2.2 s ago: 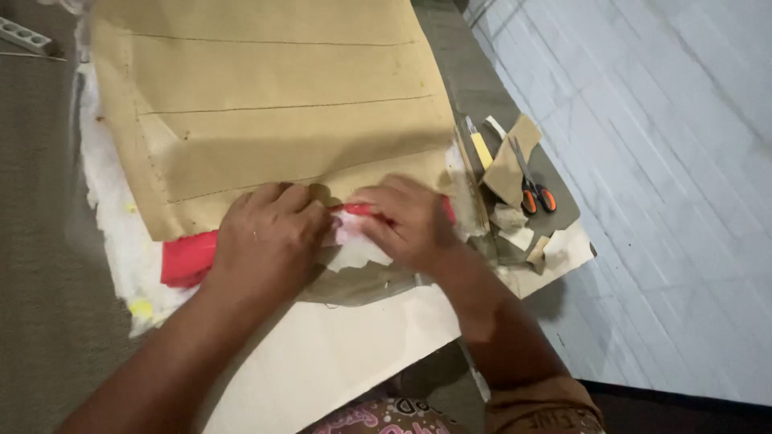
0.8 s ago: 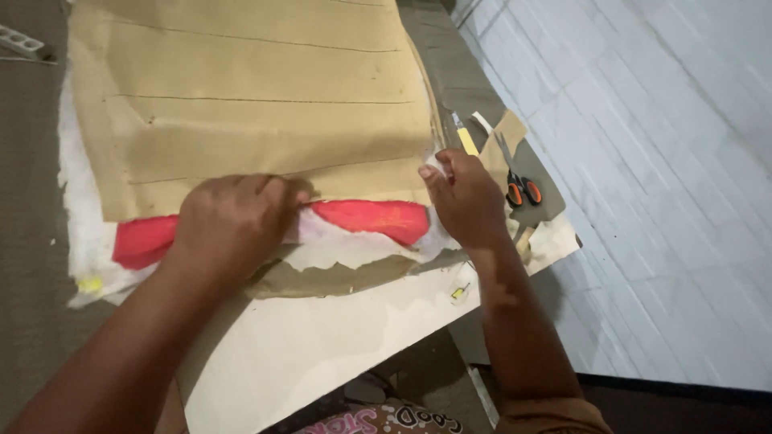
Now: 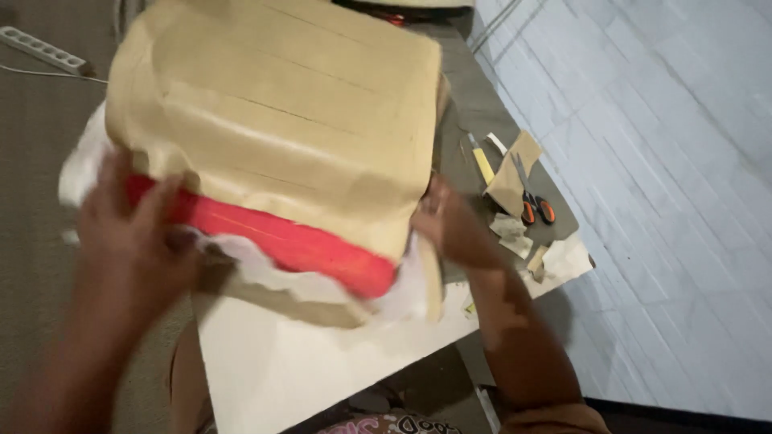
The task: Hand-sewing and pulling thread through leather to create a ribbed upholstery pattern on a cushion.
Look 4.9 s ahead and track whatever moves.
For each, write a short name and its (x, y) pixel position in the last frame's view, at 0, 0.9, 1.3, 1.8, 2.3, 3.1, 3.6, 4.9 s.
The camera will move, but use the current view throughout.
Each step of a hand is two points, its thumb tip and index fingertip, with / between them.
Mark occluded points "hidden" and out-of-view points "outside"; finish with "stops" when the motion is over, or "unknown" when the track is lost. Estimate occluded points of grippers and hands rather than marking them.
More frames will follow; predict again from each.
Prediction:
cushion with tan leather cover and red foam: (271, 142) (304, 165) (296, 159) (296, 159) (281, 154) (291, 147) (294, 153) (289, 154)
left hand: (198, 250)/(189, 179) (315, 287)/(338, 261) (307, 297)/(312, 286) (308, 236)/(309, 227) (222, 275)/(225, 269) (273, 265)/(258, 253) (259, 246)/(257, 230) (367, 307)/(348, 236)
right hand: (414, 212)/(411, 190) (271, 347)/(295, 320) (381, 269)/(382, 259) (349, 257)/(360, 230) (307, 237)/(341, 227) (321, 251)/(347, 231) (386, 259)/(400, 221) (452, 113)/(472, 130)

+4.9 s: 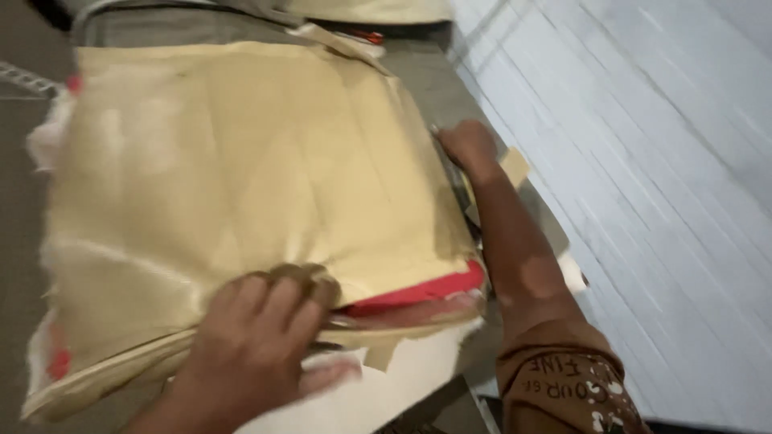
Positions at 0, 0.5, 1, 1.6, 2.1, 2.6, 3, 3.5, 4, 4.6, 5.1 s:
cushion with tan leather cover and red foam: (259, 203) (256, 210) (267, 214) (257, 236) (287, 205) (269, 202) (277, 210) (285, 202) (278, 196) (275, 194) (270, 189)
sewing needle with thread: hidden hidden hidden hidden hidden hidden hidden hidden (397, 226) (401, 254) (395, 257)
left hand: (355, 368)/(330, 287) (341, 421)/(337, 366) (76, 323)/(38, 318) (148, 274)/(65, 246) (270, 408)/(247, 352) (202, 313)/(154, 282) (196, 368)/(173, 297) (294, 343)/(300, 330) (357, 265)/(377, 281) (360, 279)/(372, 294) (362, 275)/(370, 292)
right hand: (434, 130)/(456, 146) (495, 116)/(495, 107) (409, 296)/(429, 253) (412, 211)/(406, 190) (452, 119)/(451, 114) (393, 208)/(402, 204) (418, 265)/(411, 243) (347, 280)/(343, 274) (413, 234)/(405, 234) (433, 256)/(420, 258) (416, 253)/(402, 259)

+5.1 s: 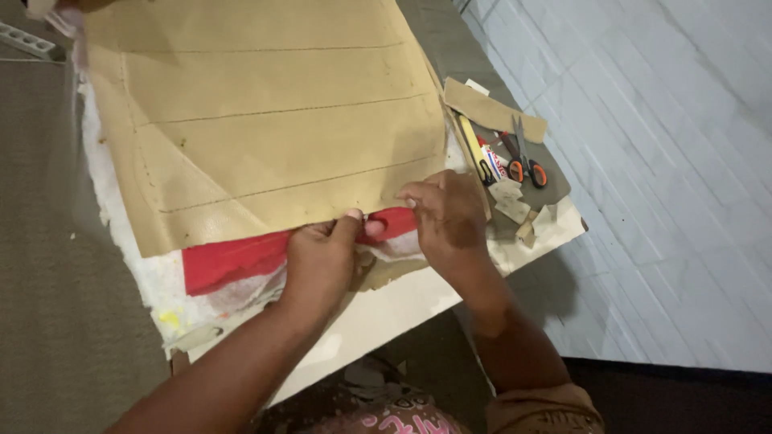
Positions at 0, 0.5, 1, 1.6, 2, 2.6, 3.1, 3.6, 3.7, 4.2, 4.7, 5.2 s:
sewing needle with thread: (396, 200) (383, 201) (355, 207) hidden hidden hidden hidden (390, 213) (389, 212) (373, 203) (371, 207) (391, 204)
left hand: (363, 216)/(371, 234) (358, 217)/(369, 231) (359, 217)/(377, 236) (360, 217)/(371, 236) (349, 209)/(370, 238) (343, 211)/(361, 235) (365, 212)/(371, 233) (364, 255)/(379, 233) (364, 253)/(380, 227) (343, 230)/(334, 219) (340, 224)/(353, 239) (348, 222)/(354, 237)
right hand: (416, 197)/(402, 202) (398, 198)/(390, 200) (377, 198)/(379, 187) (335, 286)/(329, 281) (370, 354)/(368, 353) (350, 275)/(354, 276) (417, 298)/(397, 268) (420, 220)/(401, 204) (410, 224)/(398, 208) (414, 215)/(386, 201) (415, 210)/(389, 199) (415, 199)/(401, 206)

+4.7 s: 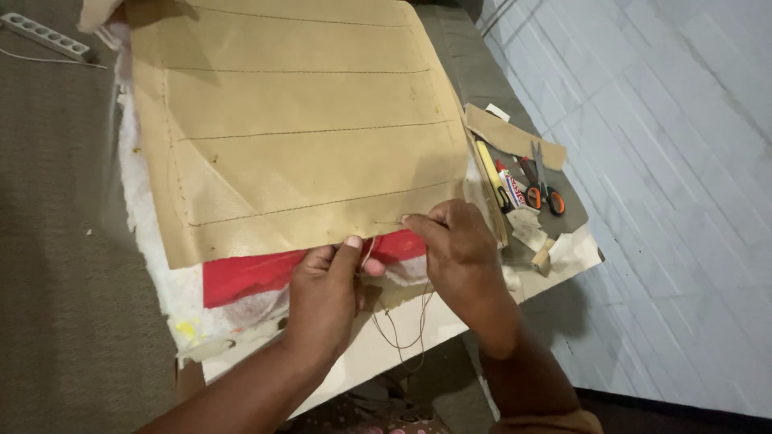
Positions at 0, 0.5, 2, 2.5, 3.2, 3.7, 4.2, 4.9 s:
sewing needle with thread: (388, 222) (409, 221) (345, 229) hidden hidden hidden (373, 216) (360, 219)
left hand: (356, 238)/(369, 253) (364, 236)/(370, 251) (364, 232)/(371, 248) (327, 238)/(339, 252) (313, 231)/(321, 245) (324, 225)/(329, 252) (334, 230)/(340, 254) (323, 230)/(332, 252)
right hand: (432, 227)/(406, 215) (433, 218)/(419, 223) (359, 228)/(356, 222) outside (354, 343)/(363, 353) (411, 290)/(384, 291) (405, 220)/(395, 219) (381, 214)/(367, 218)

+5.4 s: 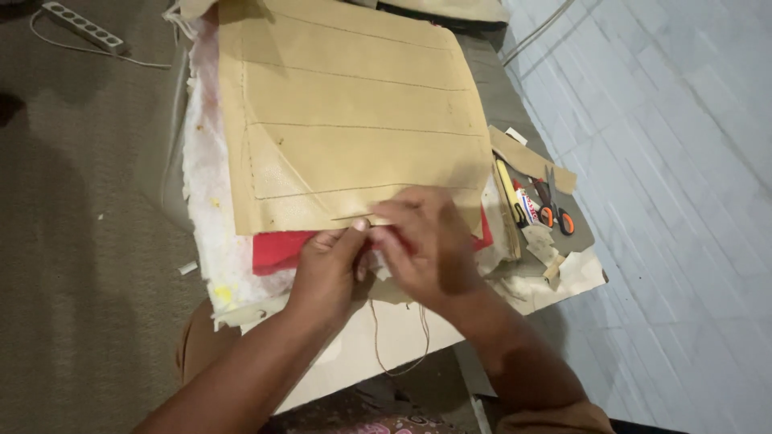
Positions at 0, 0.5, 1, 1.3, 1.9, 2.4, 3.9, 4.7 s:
sewing needle with thread: (350, 217) hidden hidden hidden (394, 221) (384, 218) (306, 206) hidden
left hand: (365, 222)/(368, 247) (368, 219)/(356, 259) (357, 226)/(360, 254) (359, 226)/(353, 263) (379, 223)/(384, 242) (343, 221)/(350, 235) (338, 216)/(345, 224) (324, 219)/(336, 226)
right hand: (384, 221)/(381, 215) (335, 414)/(323, 419) (385, 234)/(384, 237) (380, 373)/(386, 380) (432, 228)/(412, 221) (408, 217)/(392, 217) (344, 205)/(343, 201) (303, 208)/(296, 213)

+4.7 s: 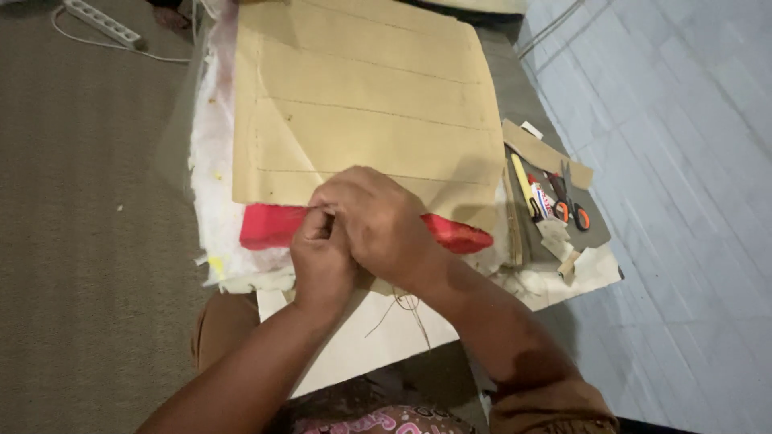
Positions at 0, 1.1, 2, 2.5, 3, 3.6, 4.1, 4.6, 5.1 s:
sewing needle with thread: hidden hidden (442, 206) (437, 203) (439, 200) (403, 196) (395, 197) hidden hidden
left hand: (338, 206)/(349, 212) (278, 200)/(346, 208) (426, 216)/(429, 226) (421, 210)/(425, 228) (408, 205)/(407, 229) (408, 205)/(411, 230) (406, 214)/(416, 231) (380, 205)/(396, 227) (391, 199)/(385, 255)
right hand: (319, 192)/(312, 197) (344, 216)/(355, 216) (466, 217)/(455, 208) (455, 209)/(441, 208) (452, 201)/(445, 200) (442, 198)/(436, 198) (400, 205)/(400, 201) (416, 319)/(419, 314) (384, 372)/(401, 376)

